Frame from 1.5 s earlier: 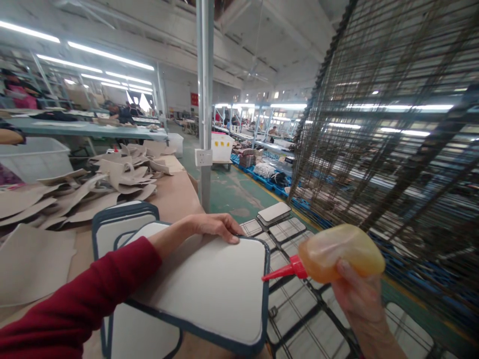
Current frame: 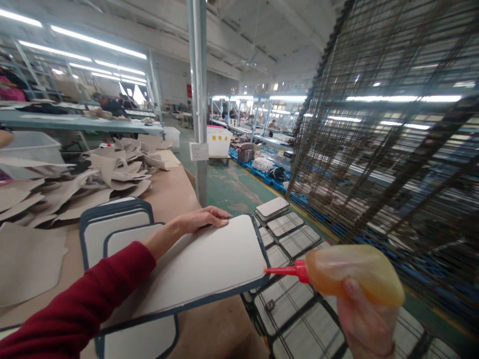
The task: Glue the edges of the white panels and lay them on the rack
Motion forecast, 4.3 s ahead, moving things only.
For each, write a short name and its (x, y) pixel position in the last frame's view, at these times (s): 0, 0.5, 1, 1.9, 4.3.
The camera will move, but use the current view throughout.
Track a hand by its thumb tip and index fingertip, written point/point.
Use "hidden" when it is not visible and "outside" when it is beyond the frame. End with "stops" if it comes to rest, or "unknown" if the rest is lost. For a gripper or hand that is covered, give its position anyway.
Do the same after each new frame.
glue squeeze bottle with red nozzle: (349, 273) (349, 265) (338, 255) (325, 257) (329, 280)
white panel with dark blue border: (195, 269) (206, 272) (207, 279) (207, 286) (226, 261)
left hand: (231, 225)/(237, 228) (233, 222)/(237, 222) (232, 224)/(234, 224) (230, 224)/(227, 226) (232, 203)/(236, 205)
right hand: (339, 270)/(355, 265) (341, 262)/(363, 258) (334, 251)/(352, 247) (323, 256)/(335, 247) (325, 282)/(335, 266)

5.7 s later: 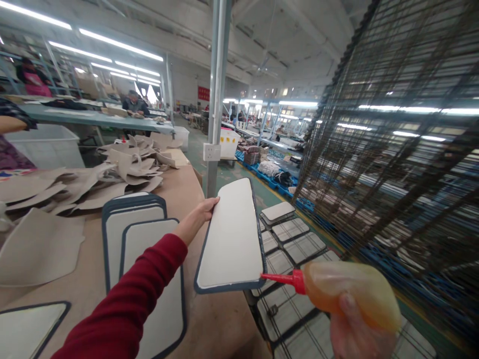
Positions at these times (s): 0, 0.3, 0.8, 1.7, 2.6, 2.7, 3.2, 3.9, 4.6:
glue squeeze bottle with red nozzle: (347, 290) (352, 296) (347, 291) (333, 288) (302, 277) (314, 278) (316, 295) (433, 326) (434, 297)
white panel with dark blue border: (231, 237) (235, 234) (238, 232) (239, 228) (268, 242) (276, 241) (278, 261) (259, 259) (251, 270)
left hand: (222, 199)/(226, 199) (216, 201)/(220, 200) (215, 203)/(218, 202) (215, 200)/(218, 200) (241, 239)/(248, 231) (234, 245)/(242, 235) (282, 241)/(285, 227) (279, 241)/(277, 242) (271, 244)/(275, 250)
right hand: (340, 285)/(348, 280) (341, 290)/(357, 296) (338, 282)/(360, 292) (328, 281)/(350, 287) (314, 276)/(301, 267) (330, 280)/(314, 270) (335, 298)/(316, 289) (458, 334)/(427, 310) (437, 299)/(452, 286)

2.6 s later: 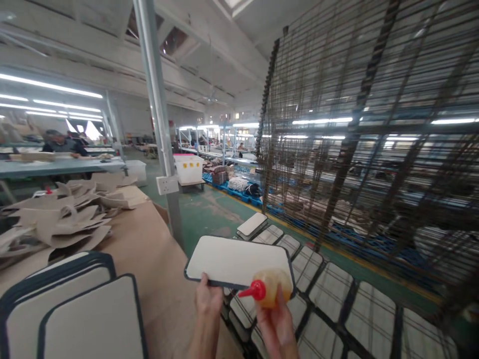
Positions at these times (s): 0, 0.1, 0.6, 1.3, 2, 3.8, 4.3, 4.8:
glue squeeze bottle with red nozzle: (271, 286) (282, 282) (285, 299) (361, 286) (348, 263) (371, 302) stops
white panel with dark blue border: (238, 262) (245, 258) (248, 279) (229, 285) (217, 301) (207, 301) (205, 300) (209, 310)
left hand: (214, 268)/(220, 257) (206, 278)/(213, 263) (250, 256)/(250, 241) (244, 258)/(245, 259) (231, 265)/(240, 269) (224, 267)/(238, 267) (219, 263)/(228, 265) (220, 264)/(230, 263)
right hand: (278, 281)/(270, 276) (293, 279)/(282, 274) (298, 295)/(286, 292) (371, 286)/(357, 274) (348, 265)/(356, 250) (367, 311)/(366, 285) unknown

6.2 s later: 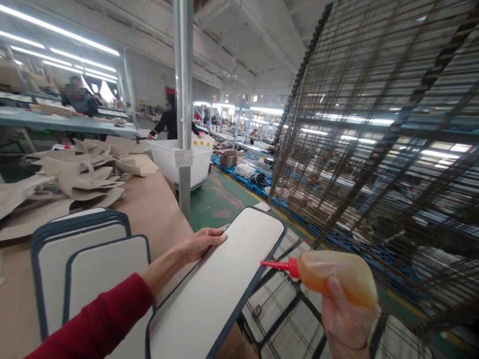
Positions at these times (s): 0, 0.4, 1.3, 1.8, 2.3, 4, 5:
glue squeeze bottle with red nozzle: (334, 274) (328, 277) (321, 283) (318, 290) hidden (283, 295) (283, 272)
white panel with dark blue border: (217, 284) (216, 287) (218, 284) (227, 271) (228, 262) (236, 268) (225, 269)
left hand: (231, 239)/(233, 243) (232, 238)/(232, 243) (233, 231)/(230, 237) (236, 225)/(232, 230) (235, 220)/(232, 223) (239, 232)/(244, 228) (229, 232)/(236, 227)
right hand: (328, 272)/(345, 267) (323, 275)/(338, 265) (318, 283)/(326, 276) (315, 290)/(322, 276) unknown

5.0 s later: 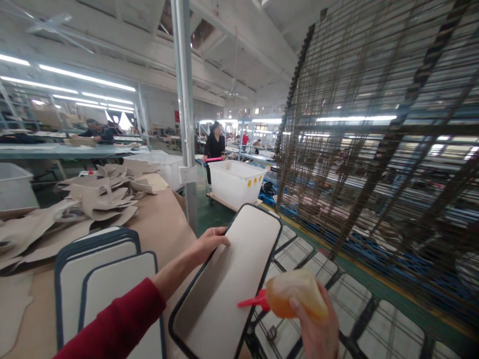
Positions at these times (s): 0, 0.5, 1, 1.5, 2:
glue squeeze bottle with red nozzle: (289, 284) (288, 272) (309, 278) (396, 252) (402, 263)
white panel with dark blue border: (228, 282) (224, 287) (222, 271) (239, 264) (245, 267)
left hand: (231, 244)/(238, 238) (230, 247)/(236, 243) (220, 244)/(228, 237) (228, 248)/(244, 238) (232, 251)/(253, 243)

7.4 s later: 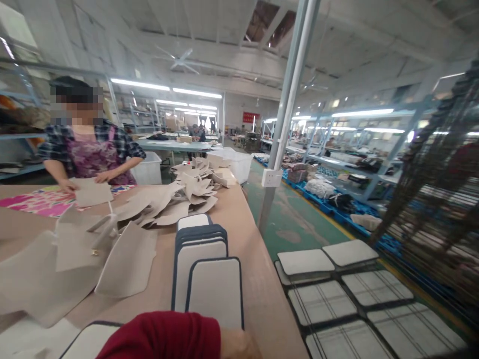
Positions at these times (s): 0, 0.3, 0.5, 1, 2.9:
white panel with dark blue border: (214, 299) (253, 314) outside hidden hidden
left hand: outside (288, 316)/(302, 288) outside unknown

